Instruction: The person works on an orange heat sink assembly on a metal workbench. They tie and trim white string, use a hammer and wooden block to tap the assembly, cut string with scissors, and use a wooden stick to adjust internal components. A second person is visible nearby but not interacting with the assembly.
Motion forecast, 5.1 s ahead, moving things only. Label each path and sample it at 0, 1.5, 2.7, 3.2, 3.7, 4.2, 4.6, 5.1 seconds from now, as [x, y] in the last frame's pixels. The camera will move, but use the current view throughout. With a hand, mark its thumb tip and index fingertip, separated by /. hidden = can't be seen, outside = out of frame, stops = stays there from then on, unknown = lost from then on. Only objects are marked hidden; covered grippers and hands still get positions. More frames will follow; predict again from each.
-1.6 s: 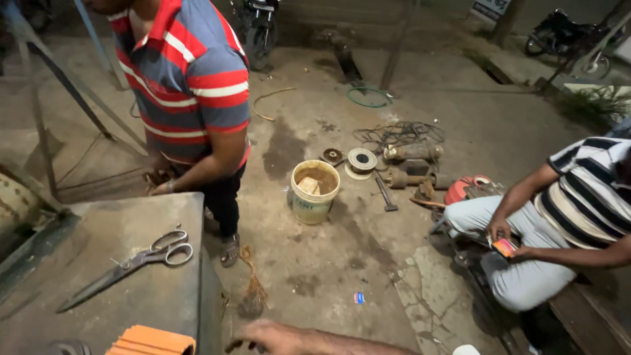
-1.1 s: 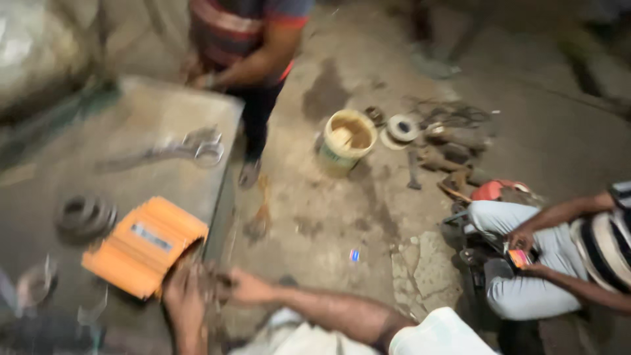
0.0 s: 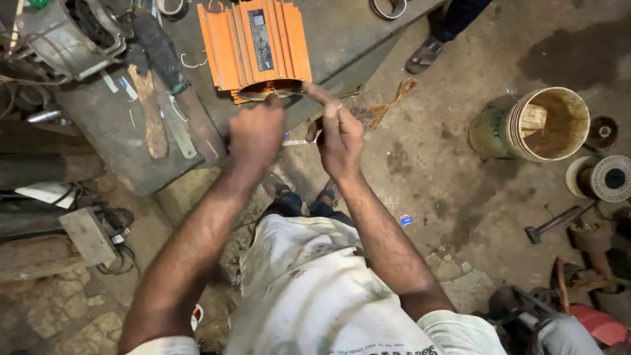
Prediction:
large metal scissors: [388, 6] hidden hidden hidden hidden hidden hidden outside
long white string: [291, 95] [269, 118] [290, 109] [306, 129] [309, 96] [291, 116] [275, 173] [259, 103]
left hand: [281, 107]/[275, 91] [280, 157]/[285, 141] [261, 76]/[250, 81] [270, 91]/[261, 83] [258, 88]/[265, 92] [250, 86]/[252, 89] [250, 98]/[254, 95] [251, 105]/[259, 100]
right hand: [326, 103]/[313, 85] [302, 134]/[302, 150] [300, 119]/[301, 127] [325, 144]/[325, 162] [338, 97]/[337, 95] [303, 116]/[304, 134] [287, 210]/[290, 197] outside

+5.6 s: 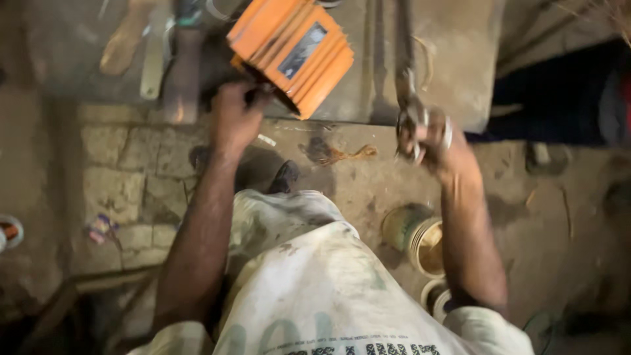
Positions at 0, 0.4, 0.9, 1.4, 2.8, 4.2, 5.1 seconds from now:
large metal scissors: [407, 89] [371, 192] [324, 165] [311, 151] [408, 177] outside hidden
long white string: [259, 95] [269, 87] [279, 97] [280, 105] [277, 98] outside outside
left hand: [266, 89]/[260, 92] [259, 89]/[265, 87] [260, 100]/[264, 92] [259, 106]/[265, 97] [258, 96]/[262, 92] outside outside
right hand: [411, 131]/[404, 124] [357, 216]/[356, 204] [344, 201]/[352, 216] [328, 188]/[344, 204] [411, 209]/[412, 217] [162, 52]/[200, 27] [105, 147]/[145, 106]

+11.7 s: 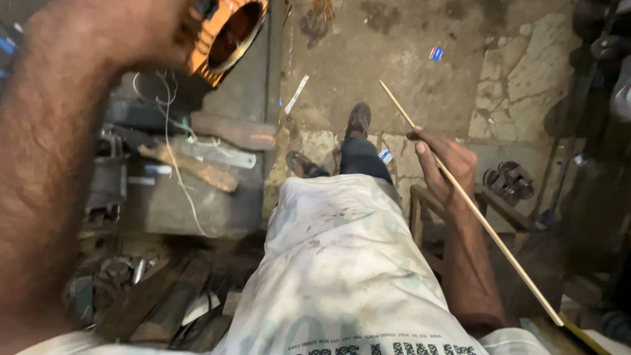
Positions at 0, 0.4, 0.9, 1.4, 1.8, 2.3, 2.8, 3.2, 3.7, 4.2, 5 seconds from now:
orange finned motor housing: hidden [214, 19] outside outside outside outside outside outside outside outside outside
long white string: [168, 138] [168, 138] [168, 138] [168, 138] [168, 138] [168, 138] [183, 107] [347, 107] outside outside [308, 14]
thin wooden stick: [468, 202] [514, 136] [551, 12] outside outside [216, 65] [243, 67] stops
right hand: [418, 140]/[416, 127] [460, 79]/[457, 66] outside outside [387, 22]/[395, 22] [223, 90]/[252, 79] [246, 144]/[251, 136] [341, 10]/[319, 30] outside outside [316, 12]/[330, 20]

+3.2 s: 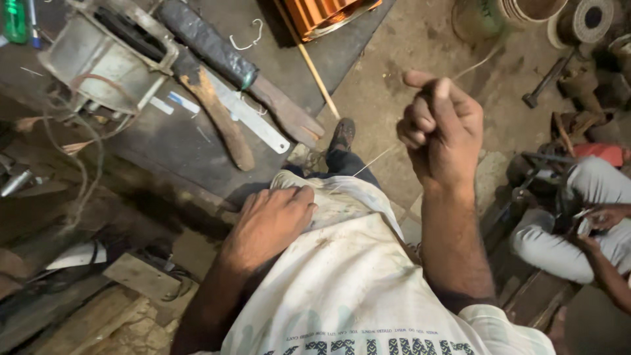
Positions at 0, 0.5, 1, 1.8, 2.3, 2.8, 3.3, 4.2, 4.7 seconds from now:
orange finned motor housing: [330, 14] outside outside stops
long white string: [389, 150] [530, 74] [484, 50] [384, 57] [376, 39] [373, 33] [368, 28] [368, 36] [390, 89]
left hand: [313, 207]/[305, 200] [348, 10]/outside [393, 14]/outside [421, 142]/[415, 118] [439, 107]/[424, 91] [419, 108]/[409, 93] [412, 108]/[402, 95] [394, 110]/[388, 100] [381, 108]/[377, 102]
right hand: [442, 84]/[410, 83] [518, 90]/[497, 100] [501, 71]/[480, 73] [406, 66]/[408, 77] [411, 39]/[415, 42] [390, 36]/[394, 47] [380, 31]/[381, 43] [380, 34]/[378, 44] [378, 33]/[375, 19]

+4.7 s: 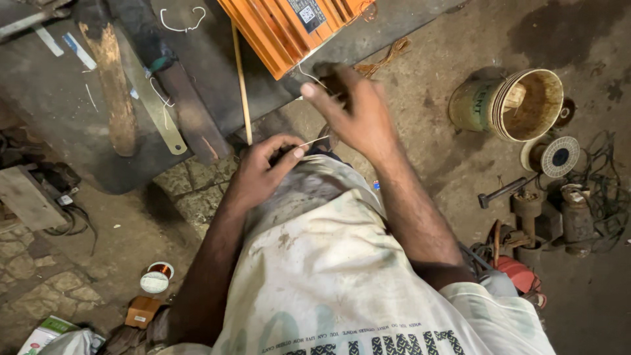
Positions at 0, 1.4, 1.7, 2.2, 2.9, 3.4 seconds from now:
long white string: [315, 140] [273, 133] [271, 115] [260, 112] [254, 111] [265, 113]
left hand: [300, 154]/[302, 146] [243, 170]/[248, 153] [240, 169]/[243, 151] [240, 173]/[243, 150] [245, 164]/[245, 134] [262, 155]/[262, 128]
right hand: [307, 85]/[318, 70] [299, 104]/[316, 48] [309, 93]/[329, 39] [297, 97]/[315, 44] [296, 97]/[314, 45] [348, 47]/[345, 18]

